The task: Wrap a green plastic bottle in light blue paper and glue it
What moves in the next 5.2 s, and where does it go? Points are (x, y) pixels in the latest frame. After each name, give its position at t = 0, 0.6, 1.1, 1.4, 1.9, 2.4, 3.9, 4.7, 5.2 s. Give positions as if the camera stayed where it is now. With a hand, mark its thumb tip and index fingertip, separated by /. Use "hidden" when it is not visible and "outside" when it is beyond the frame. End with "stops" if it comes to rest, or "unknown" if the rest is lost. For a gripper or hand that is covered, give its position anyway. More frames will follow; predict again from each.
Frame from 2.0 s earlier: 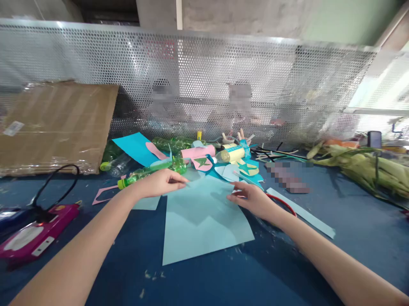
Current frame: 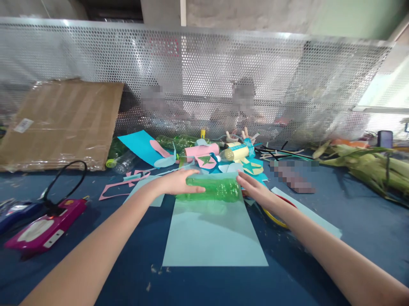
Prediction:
green plastic bottle: (207, 189) (202, 197) (202, 184) (202, 184) (203, 186) (205, 189) (210, 208) hidden hidden
left hand: (206, 190)/(201, 172) (191, 198)/(198, 174) (191, 192)/(195, 166) (189, 194)/(193, 172) (187, 200)/(191, 179) (184, 201)/(192, 179) (188, 206)/(198, 199) (182, 199)/(187, 178) (191, 227)/(202, 196)
right hand: (233, 179)/(228, 177) (231, 184)/(226, 173) (225, 189)/(223, 178) (226, 187)/(224, 177) (224, 192)/(223, 176) (225, 202)/(223, 184) (220, 201)/(217, 187) (221, 218)/(219, 197) (221, 222)/(219, 198)

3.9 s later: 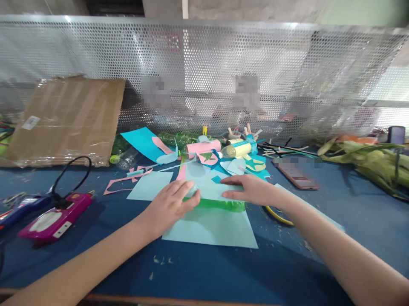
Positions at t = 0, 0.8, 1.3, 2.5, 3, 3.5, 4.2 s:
green plastic bottle: (211, 203) hidden hidden (202, 190) (165, 167) stops
light blue paper sheet: (210, 212) (210, 213) (211, 215) (212, 204) (225, 196) (233, 195) (214, 181)
left hand: (189, 201)/(198, 195) (183, 194)/(188, 173) (191, 221)/(203, 191) (177, 195)/(182, 172) (154, 179)/(148, 162) (213, 174)/(206, 146) (192, 174)/(191, 168)
right hand: (221, 196)/(218, 183) (221, 213)/(220, 192) (221, 217)/(220, 194) (234, 177)/(234, 178) (245, 175)/(251, 177) (250, 161)/(253, 167) (254, 168)/(253, 168)

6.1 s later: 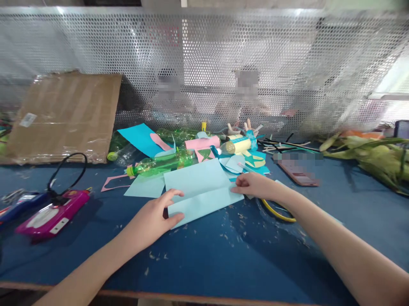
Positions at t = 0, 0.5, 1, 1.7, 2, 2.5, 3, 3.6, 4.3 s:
left hand: (184, 211)/(183, 199) (181, 211)/(184, 199) (182, 211)/(184, 207) (181, 207)/(183, 210) (181, 208)/(182, 214) (184, 233)/(196, 223) (186, 234)/(195, 226) (184, 234)/(194, 226) (182, 235)/(195, 225)
right hand: (231, 190)/(240, 192) (229, 188)/(236, 192) (229, 187)/(236, 192) (228, 186)/(236, 193) (229, 187)/(236, 192) (229, 187)/(234, 190) (203, 221)/(194, 214) (209, 224)/(207, 226) (252, 207)/(247, 214)

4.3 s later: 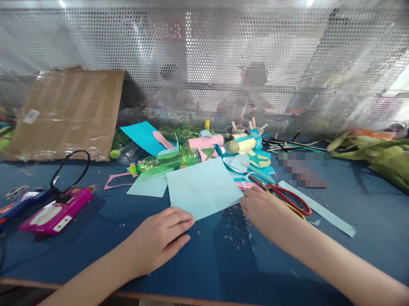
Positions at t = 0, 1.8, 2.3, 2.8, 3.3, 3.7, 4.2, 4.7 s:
light blue paper sheet: (202, 189) (198, 199) (193, 155) (185, 148) (201, 155) (208, 161) (184, 157) (209, 160)
scissors with red and yellow handles: (276, 192) (277, 195) (286, 175) (239, 177) (265, 169) (269, 168) (265, 171) (264, 163)
left hand: (186, 236)/(199, 226) (185, 182)/(186, 177) (174, 153)/(174, 150) (171, 154)/(170, 150) (189, 163)/(187, 153) (205, 214)/(224, 177) (198, 161)/(191, 147) (234, 220)/(235, 230)
right hand: (257, 208)/(251, 215) (279, 200)/(285, 195) (287, 181)/(284, 185) (236, 166)/(224, 191) (235, 169)/(246, 171) (239, 167)/(249, 168) (233, 180)/(238, 181) (233, 172)/(236, 167)

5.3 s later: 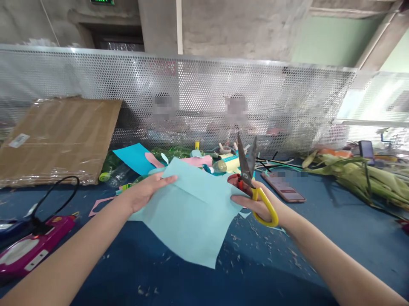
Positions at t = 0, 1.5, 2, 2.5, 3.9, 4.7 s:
light blue paper sheet: (191, 209) (164, 204) (168, 211) hidden (194, 175) (200, 169)
scissors with red and yellow handles: (251, 184) (260, 214) (260, 213) (252, 219) (236, 199) (239, 199)
left hand: (180, 176)/(181, 174) (155, 174)/(156, 175) (156, 178)/(155, 179) unknown
right hand: (230, 197)/(229, 192) (277, 186)/(267, 259) (269, 187)/(264, 258) (259, 197)/(255, 261) (242, 186)/(228, 217) (251, 188)/(227, 218)

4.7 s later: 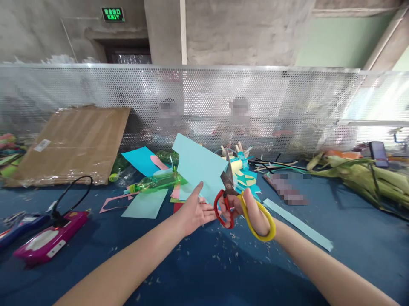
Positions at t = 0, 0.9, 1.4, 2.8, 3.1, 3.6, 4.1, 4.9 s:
light blue paper sheet: (201, 170) (191, 154) (186, 148) hidden (184, 169) (185, 183) (187, 188) (185, 187)
scissors with red and yellow handles: (235, 197) (233, 193) (231, 197) (231, 198) (229, 204) (232, 207) stops
left hand: (205, 181)/(211, 195) (186, 173)/(182, 167) (182, 172)/(179, 166) unknown
right hand: (245, 186)/(224, 215) (245, 179)/(216, 208) (247, 178)/(219, 215) (243, 185)/(222, 217) (235, 193)/(222, 223) (232, 197)/(229, 226) (232, 199)/(233, 230) (235, 196)/(236, 230)

